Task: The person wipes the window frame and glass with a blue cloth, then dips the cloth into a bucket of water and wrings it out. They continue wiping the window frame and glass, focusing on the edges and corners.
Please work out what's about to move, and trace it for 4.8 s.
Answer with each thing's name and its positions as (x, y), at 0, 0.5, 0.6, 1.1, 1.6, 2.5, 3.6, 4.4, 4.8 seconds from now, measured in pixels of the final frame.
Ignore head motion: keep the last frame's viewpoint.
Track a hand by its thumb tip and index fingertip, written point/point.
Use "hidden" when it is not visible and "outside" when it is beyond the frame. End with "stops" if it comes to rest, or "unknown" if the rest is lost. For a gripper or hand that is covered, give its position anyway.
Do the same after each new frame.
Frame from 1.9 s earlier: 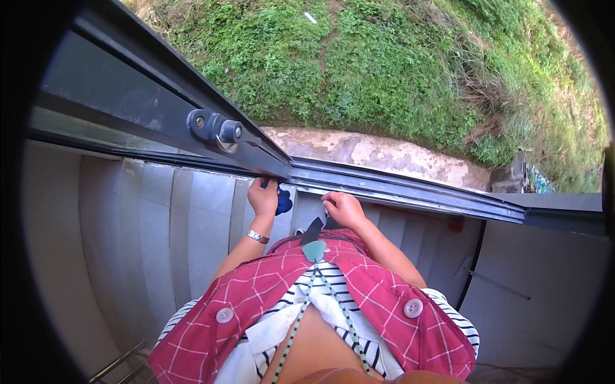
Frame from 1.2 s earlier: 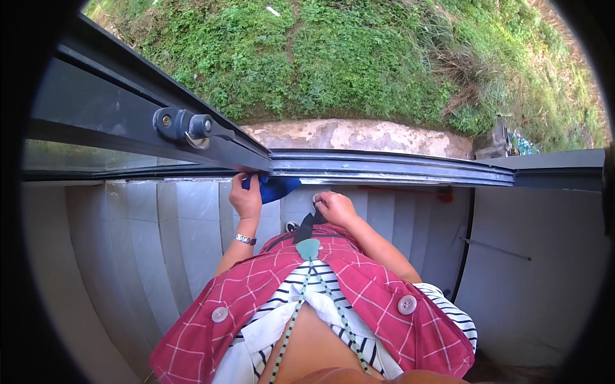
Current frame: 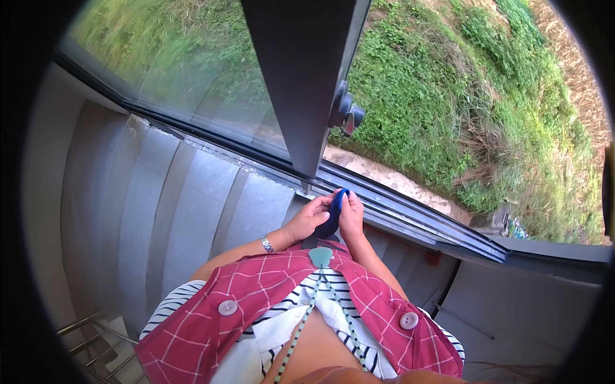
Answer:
blue cloth: (332, 214) (281, 198) (275, 194) (264, 180) (269, 191) (266, 196) (262, 180) stops
left hand: (329, 214)/(334, 203) (262, 164)/(263, 164) (256, 156)/(258, 162) (250, 156)/(253, 163) (254, 154)/(257, 159) (255, 160)/(255, 157) (255, 154)/(254, 154) (258, 161)/(259, 160) (249, 157)/(246, 154)
right hand: (341, 193)/(334, 191) (306, 196)/(308, 184) (313, 202)/(314, 191) (317, 212)/(318, 201) (271, 178)/(260, 156) (270, 175)/(264, 160) (266, 180)/(265, 165) (262, 178)/(260, 161) (260, 181)/(259, 161)

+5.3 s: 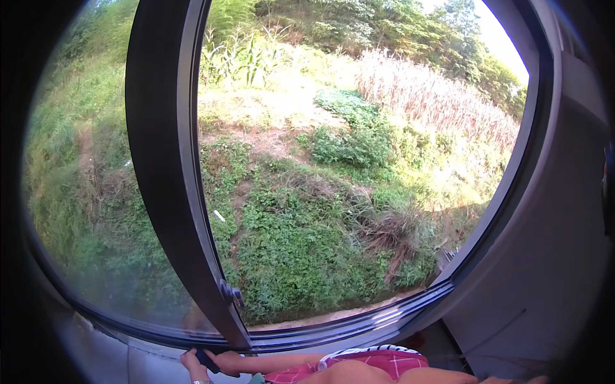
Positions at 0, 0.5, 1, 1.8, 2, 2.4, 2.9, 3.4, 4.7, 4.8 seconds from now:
blue cloth: (208, 361) (221, 371) (218, 368) (220, 367) (218, 372) (215, 367) (219, 371) (219, 376) (223, 363) (226, 358)
left hand: (193, 346)/(191, 347) (207, 352)/(212, 353) (195, 343)/(195, 345) (193, 344)/(197, 346) (191, 348)/(191, 347) (196, 347)/(198, 348) (194, 349)/(193, 349) (198, 351)/(197, 351) (201, 349)/(201, 349) (210, 347)/(210, 348)
right hand: (217, 365)/(202, 347) (218, 363)/(200, 345) (225, 363)/(206, 345) (215, 361)/(202, 342) (209, 363)/(196, 347) (219, 367)/(200, 346) (216, 366)/(196, 345) (216, 365)/(198, 344) (272, 304)/(277, 280) (252, 309)/(251, 287)

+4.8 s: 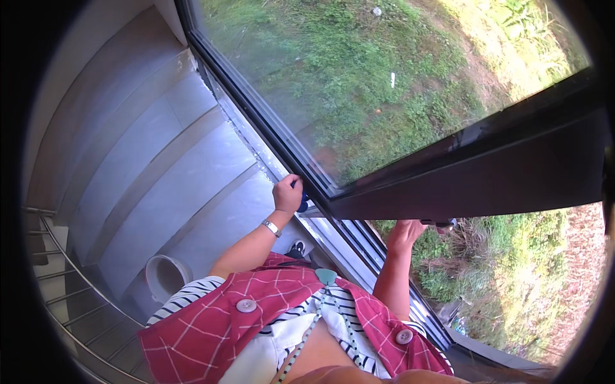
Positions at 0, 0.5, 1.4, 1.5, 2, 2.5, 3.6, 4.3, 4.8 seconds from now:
blue cloth: (301, 200) (286, 195) (298, 219) (295, 223) (312, 213) (292, 205) (314, 228) (337, 254) (356, 268)
left hand: (301, 178)/(300, 178) (280, 160)/(279, 161) (290, 171)/(290, 173) (292, 173)/(291, 175) (307, 190)/(306, 191) (310, 199)/(309, 201) (306, 203)/(305, 204) (341, 239)/(338, 240) (361, 252)/(361, 251)
right hand: (397, 214)/(418, 196) (405, 216)/(401, 186) (375, 196)/(386, 179) (371, 194)/(382, 180) (377, 197)/(383, 176) (367, 195)/(376, 176) (374, 192)/(366, 168) (369, 194)/(369, 179) (349, 284)/(360, 278)

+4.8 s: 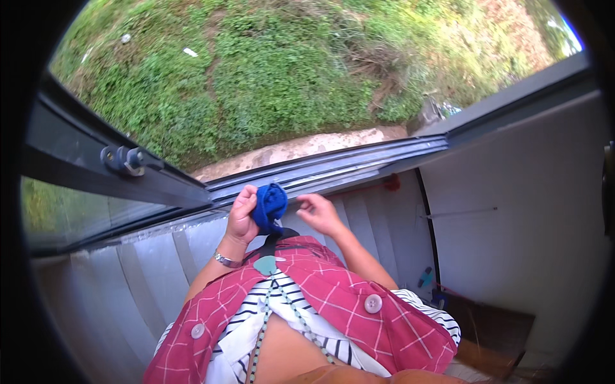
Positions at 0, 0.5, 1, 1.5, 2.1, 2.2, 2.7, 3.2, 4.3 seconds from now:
blue cloth: (270, 206) (269, 224) (271, 226) (237, 206) (232, 190) (244, 195) (334, 175) (318, 176) (401, 196)
left hand: (254, 194)/(256, 192) (246, 205)/(256, 209) (241, 224)/(246, 223) (224, 229)/(228, 213) (210, 231)/(218, 224) (209, 231)/(216, 224) (195, 243)/(199, 239) (209, 212)/(211, 211) (278, 225)/(279, 204)
right hand: (300, 212)/(300, 198) (280, 238)/(276, 214) (311, 211)/(306, 220) (232, 192)/(231, 189) (238, 194)/(235, 189) (256, 190)/(252, 184) (319, 162)/(322, 155) (323, 172)/(320, 166) (439, 194)/(432, 191)

